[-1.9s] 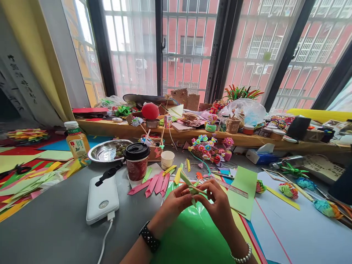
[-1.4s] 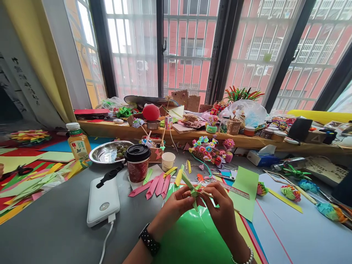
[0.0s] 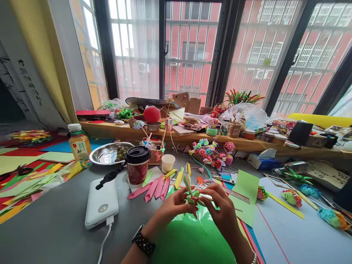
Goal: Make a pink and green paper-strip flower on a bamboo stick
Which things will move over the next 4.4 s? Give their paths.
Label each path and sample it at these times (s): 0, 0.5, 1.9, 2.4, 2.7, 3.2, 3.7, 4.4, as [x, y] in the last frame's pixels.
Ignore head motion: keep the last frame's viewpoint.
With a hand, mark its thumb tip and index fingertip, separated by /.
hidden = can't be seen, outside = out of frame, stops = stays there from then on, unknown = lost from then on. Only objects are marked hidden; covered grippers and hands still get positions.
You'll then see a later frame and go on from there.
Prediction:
pink and green paper-strip flower: [191, 196] [191, 197] [185, 191] [182, 191] [181, 192] [187, 194] [191, 193] [191, 204]
thin bamboo stick: [220, 203] [220, 205] [218, 210] [215, 208] [216, 208] [211, 210] [211, 204] [215, 207]
left hand: [195, 207]/[197, 188] [193, 201]/[197, 193] [191, 198]/[194, 187] [190, 198]/[192, 192] [190, 198]/[193, 194] [189, 193]/[190, 207] [191, 194]/[192, 191] [193, 199]/[191, 203]
right hand: [204, 196]/[200, 194] [199, 204]/[198, 202] [199, 199]/[199, 200] [194, 204]/[193, 202] [195, 204]/[193, 203] [193, 206]/[188, 204] [200, 198]/[196, 197] [198, 199]/[197, 203]

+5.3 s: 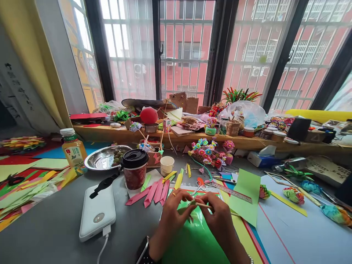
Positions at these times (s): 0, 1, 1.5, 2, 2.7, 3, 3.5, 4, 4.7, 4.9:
pink and green paper-strip flower: [190, 210] [188, 205] [190, 207] [189, 212] [188, 213] [189, 208] [189, 207] [188, 222] [190, 224] [190, 226]
thin bamboo stick: [216, 209] [216, 213] [213, 209] [212, 208] [212, 211] [217, 213] [214, 213] [209, 205] [203, 204] [204, 205]
left hand: [196, 205]/[192, 204] [189, 205]/[189, 204] [194, 207]/[192, 205] [198, 206]/[189, 203] [196, 211]/[192, 208] [191, 208]/[191, 207] [189, 206]/[191, 208] [194, 214]/[190, 210] [192, 211]/[189, 206] [192, 212]/[189, 207]
right hand: [198, 201]/[198, 207] [198, 206]/[194, 202] [199, 204]/[197, 203] [199, 204]/[200, 206] [199, 210]/[193, 205] [199, 208]/[191, 201] [200, 207]/[195, 206] [197, 211]/[198, 211] [193, 209]/[196, 207] [193, 211]/[196, 208]

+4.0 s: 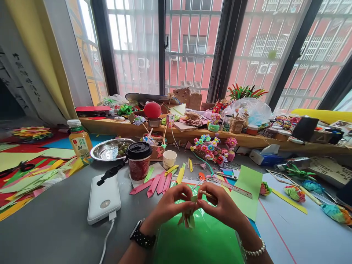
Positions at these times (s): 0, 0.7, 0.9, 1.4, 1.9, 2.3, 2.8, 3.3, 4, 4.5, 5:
pink and green paper-strip flower: [189, 211] [191, 214] [191, 215] [189, 215] [188, 214] [188, 212] [188, 211] [189, 209] [189, 202] stops
thin bamboo stick: [210, 197] [204, 196] [205, 197] [204, 197] [203, 197] [203, 197] [204, 196] [205, 191] [208, 193] [210, 194] [212, 197]
left hand: [196, 205]/[192, 201] [193, 202]/[191, 197] [193, 203]/[190, 198] [193, 202]/[189, 197] [193, 200]/[188, 197] [193, 197]/[189, 197] [192, 200]/[186, 195] [192, 198]/[187, 196] [190, 191]/[194, 191] [192, 195]/[194, 189] [192, 191]/[194, 187]
right hand: [198, 202]/[199, 202] [194, 200]/[197, 198] [195, 202]/[197, 200] [193, 201]/[196, 198] [193, 200]/[196, 198] [194, 199]/[196, 198] [195, 198]/[195, 196] [195, 194]/[193, 195] [198, 189]/[197, 189] [195, 192]/[192, 191] [196, 191]/[191, 190]

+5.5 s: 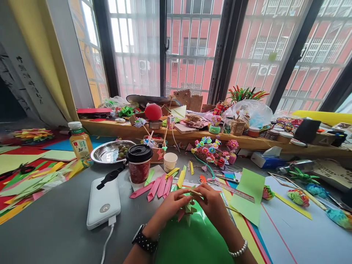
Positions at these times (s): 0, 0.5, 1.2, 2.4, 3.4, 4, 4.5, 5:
pink and green paper-strip flower: [188, 207] [188, 213] [187, 210] [185, 208] [187, 210] [192, 190] [195, 183] [193, 185]
left hand: [194, 197]/[195, 191] [190, 194]/[191, 193] [190, 197]/[190, 193] [190, 194]/[189, 191] [192, 199]/[189, 195] [188, 190]/[188, 189] [190, 189]/[190, 184] [193, 195]/[193, 180]
right hand: [193, 194]/[189, 194] [193, 198]/[190, 199] [194, 200]/[190, 200] [194, 201]/[187, 197] [192, 200]/[190, 203] [198, 191]/[198, 193] [201, 189]/[199, 191] [199, 193]/[195, 194]

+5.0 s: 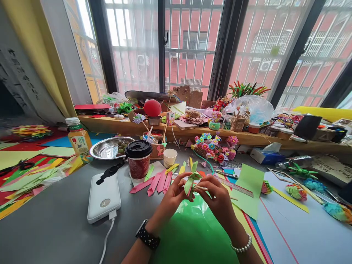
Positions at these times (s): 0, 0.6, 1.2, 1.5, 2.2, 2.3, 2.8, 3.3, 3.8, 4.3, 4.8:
left hand: [192, 190]/[192, 175] [193, 191]/[193, 184] [193, 191]/[194, 183] [193, 192]/[194, 184] [193, 192]/[195, 184] [192, 192]/[195, 185] [193, 191]/[195, 184] [192, 190]/[193, 183] [190, 190]/[192, 182] [190, 189]/[193, 183] [192, 192]/[195, 187]

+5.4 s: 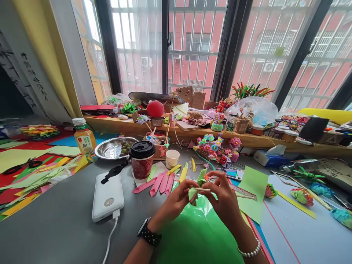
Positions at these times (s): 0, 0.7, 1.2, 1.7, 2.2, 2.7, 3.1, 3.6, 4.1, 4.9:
thin bamboo stick: [224, 194] [220, 190] [217, 188] [225, 195] [226, 196] [226, 197] [228, 196] [228, 198] [228, 203] [227, 210]
left hand: [195, 194]/[198, 189] [194, 192]/[193, 184] [191, 189]/[191, 186] [195, 191]/[192, 187] [198, 194]/[194, 192] [198, 195]/[196, 191] [196, 193]/[198, 191] [195, 191]/[197, 195] [195, 193]/[200, 192] [196, 195]/[200, 195]
right hand: [202, 189]/[202, 190] [204, 186]/[203, 185] [212, 183]/[202, 183] [206, 188]/[205, 189] [203, 192]/[199, 188] [202, 191]/[201, 192] [201, 191]/[198, 192] [199, 192]/[196, 194] [198, 188]/[200, 194] [198, 190]/[199, 199]

